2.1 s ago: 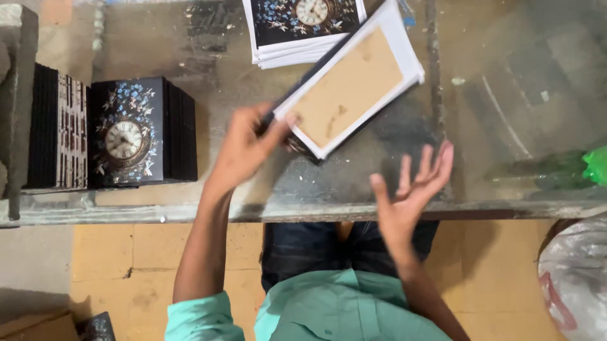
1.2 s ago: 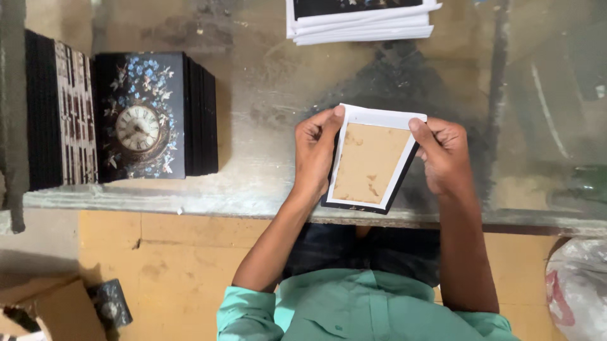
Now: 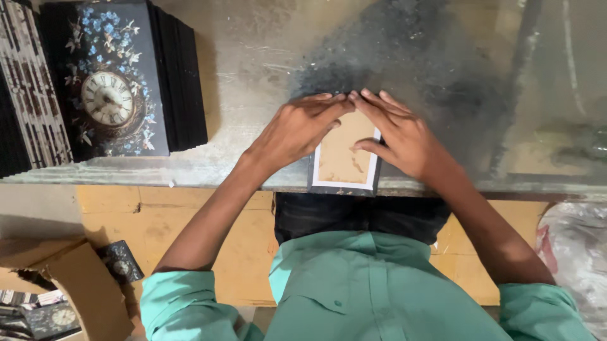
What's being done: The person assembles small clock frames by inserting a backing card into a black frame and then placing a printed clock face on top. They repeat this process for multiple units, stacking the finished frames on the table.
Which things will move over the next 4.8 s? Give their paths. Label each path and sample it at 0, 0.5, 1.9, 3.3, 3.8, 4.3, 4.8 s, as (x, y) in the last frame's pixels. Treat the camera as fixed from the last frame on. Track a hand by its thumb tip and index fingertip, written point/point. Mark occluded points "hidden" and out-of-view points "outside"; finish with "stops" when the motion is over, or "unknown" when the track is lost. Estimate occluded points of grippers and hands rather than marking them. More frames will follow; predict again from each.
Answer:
clock-print covered board: (346, 147) (346, 139) (132, 94) (124, 90) stops
left hand: (337, 126)/(349, 103) (372, 42)/(391, 21) (107, 136)/(57, 119) outside outside outside outside
right hand: (353, 150)/(354, 98) (356, 142)/(362, 115) (390, 174)/(450, 150) (371, 190)/(384, 148) (367, 91)/(368, 43) outside outside

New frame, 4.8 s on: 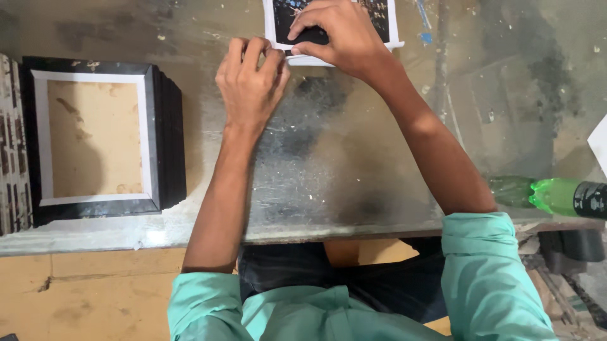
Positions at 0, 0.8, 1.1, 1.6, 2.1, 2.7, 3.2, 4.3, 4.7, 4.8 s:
clock-print covered board: hidden hidden hidden outside (387, 168) (406, 190) (393, 192) (447, 159) (392, 216) (373, 223)
clock-print covered board: (327, 15) outside outside (350, 43) (372, 158) (390, 180) (378, 186) (363, 43) (375, 54) (375, 54)
left hand: (283, 63)/(278, 55) (277, 66)/(267, 58) (275, 65)/(267, 55) (290, 54)/(275, 31) (366, 172)/(375, 147) (408, 212)/(403, 177) (377, 209)/(373, 213) (368, 89)/(363, 21) (372, 213)/(390, 193) (359, 219)/(374, 201)
right hand: (295, 52)/(298, 34) (297, 9)/(305, 0) outside outside (388, 177)/(388, 176) (397, 181)/(397, 173) (392, 186)/(379, 169) (539, 156)/(497, 131) (463, 158)/(408, 163) (419, 183)/(385, 180)

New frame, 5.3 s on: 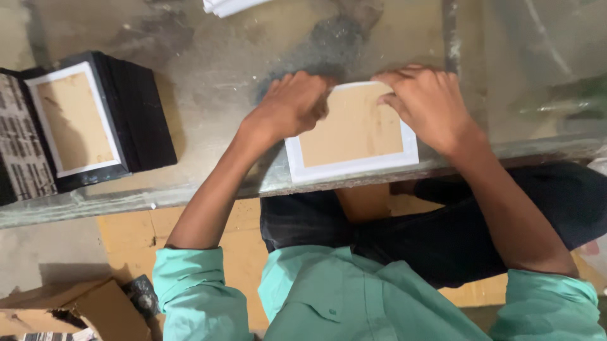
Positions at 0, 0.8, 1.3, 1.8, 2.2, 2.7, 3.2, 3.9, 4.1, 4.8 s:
clock-print covered board: (351, 131) (355, 125) (348, 129) (337, 133) (338, 104) (339, 158) (338, 127) (340, 129) (341, 127) (334, 126)
left hand: (316, 117)/(331, 95) (321, 123)/(340, 101) (353, 142)/(323, 86) (334, 96)/(314, 89) (289, 110)/(298, 98) (307, 142)/(331, 120) (302, 109)/(307, 97) (310, 141)/(334, 105) (313, 138)/(331, 104) (314, 148)/(278, 108)
right hand: (380, 102)/(377, 81) (353, 142)/(380, 80) (359, 140)/(408, 76) (334, 160)/(366, 97) (365, 125)/(363, 110) (357, 135)/(352, 112) (360, 105)/(360, 82) (339, 137)/(342, 99) (340, 141)/(344, 105) (344, 146)/(390, 90)

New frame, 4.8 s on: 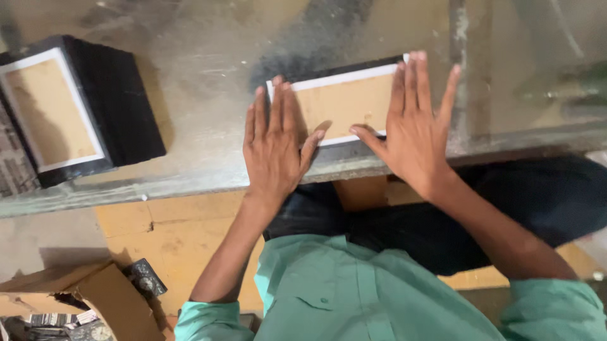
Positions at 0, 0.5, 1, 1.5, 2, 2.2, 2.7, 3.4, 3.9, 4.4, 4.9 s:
clock-print covered board: (341, 106) (340, 113) (356, 120) (358, 132) (358, 134) (359, 139) (351, 143) (349, 135) (346, 151) (396, 44) (417, 131)
left hand: (320, 131)/(281, 88) (314, 93)/(297, 108) (326, 106)/(335, 105) (323, 78)/(343, 83) (328, 76)/(338, 76) (328, 83)/(333, 71) (345, 122)/(355, 84) (387, 45)/(406, 7) (411, 51)/(413, 14) (334, 70)/(342, 65) (356, 139)/(359, 126)
right hand: (352, 127)/(402, 65) (347, 147)/(397, 66) (405, 77)/(382, 79) (401, 71)/(385, 78) (393, 86)/(383, 75) (386, 94)/(384, 78) (361, 137)/(364, 74) (354, 131)/(393, 67) (341, 150)/(411, 73) (425, 117)/(554, 52) (537, 74)/(460, 46)

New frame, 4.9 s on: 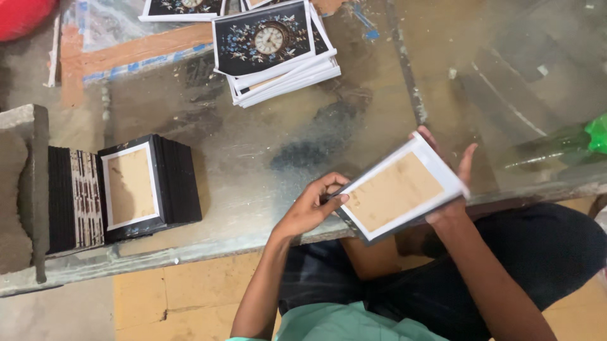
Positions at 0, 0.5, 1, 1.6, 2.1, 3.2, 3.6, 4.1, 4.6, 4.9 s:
clock-print covered board: (396, 189) (363, 195) (357, 201) (361, 204) (360, 203) (355, 208) (355, 206) (356, 206) (357, 205) (352, 207)
left hand: (348, 197)/(350, 187) (334, 173)/(347, 175) (331, 161)/(339, 171) (334, 160)/(342, 155) (335, 159)/(342, 186) (336, 180)/(338, 155) (348, 194)/(356, 168) (347, 189)/(350, 177) (370, 130)/(369, 109) (364, 133)/(358, 106)
right hand: (478, 144)/(420, 129) (406, 158)/(386, 163) (386, 165)/(379, 165) (390, 162)/(380, 163) (390, 162)/(380, 163) (373, 179)/(370, 166) (360, 202)/(362, 164) (357, 209)/(356, 169) (357, 208)/(371, 170) (350, 207)/(404, 155)

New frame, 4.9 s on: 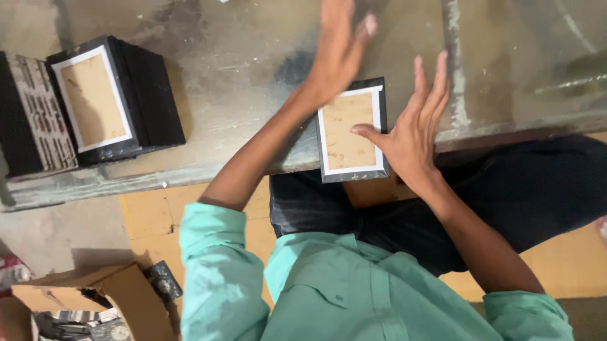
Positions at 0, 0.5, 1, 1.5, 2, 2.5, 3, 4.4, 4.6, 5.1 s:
clock-print covered board: (352, 131) (351, 131) (41, 159) (44, 112) stops
clock-print covered board: hidden hidden hidden hidden hidden hidden outside (324, 170) (336, 160) (324, 137)
left hand: (374, 37)/outside (379, 50)/(368, 32) (79, 148)/(25, 140) (237, 242)/(238, 215) (332, 232)/(332, 220) (294, 184)/(293, 180) (168, 2)/outside (281, 176)/(315, 139) (291, 169)/(321, 136) (295, 120)/(317, 96)
right hand: (350, 130)/(424, 65) (351, 175)/(388, 89) (372, 135)/(429, 100) (384, 151)/(410, 128) (372, 150)/(388, 122) (368, 138)/(378, 107) (383, 102)/(398, 70) (342, 144)/(342, 132) (346, 134)/(352, 122) (355, 110)/(351, 88)

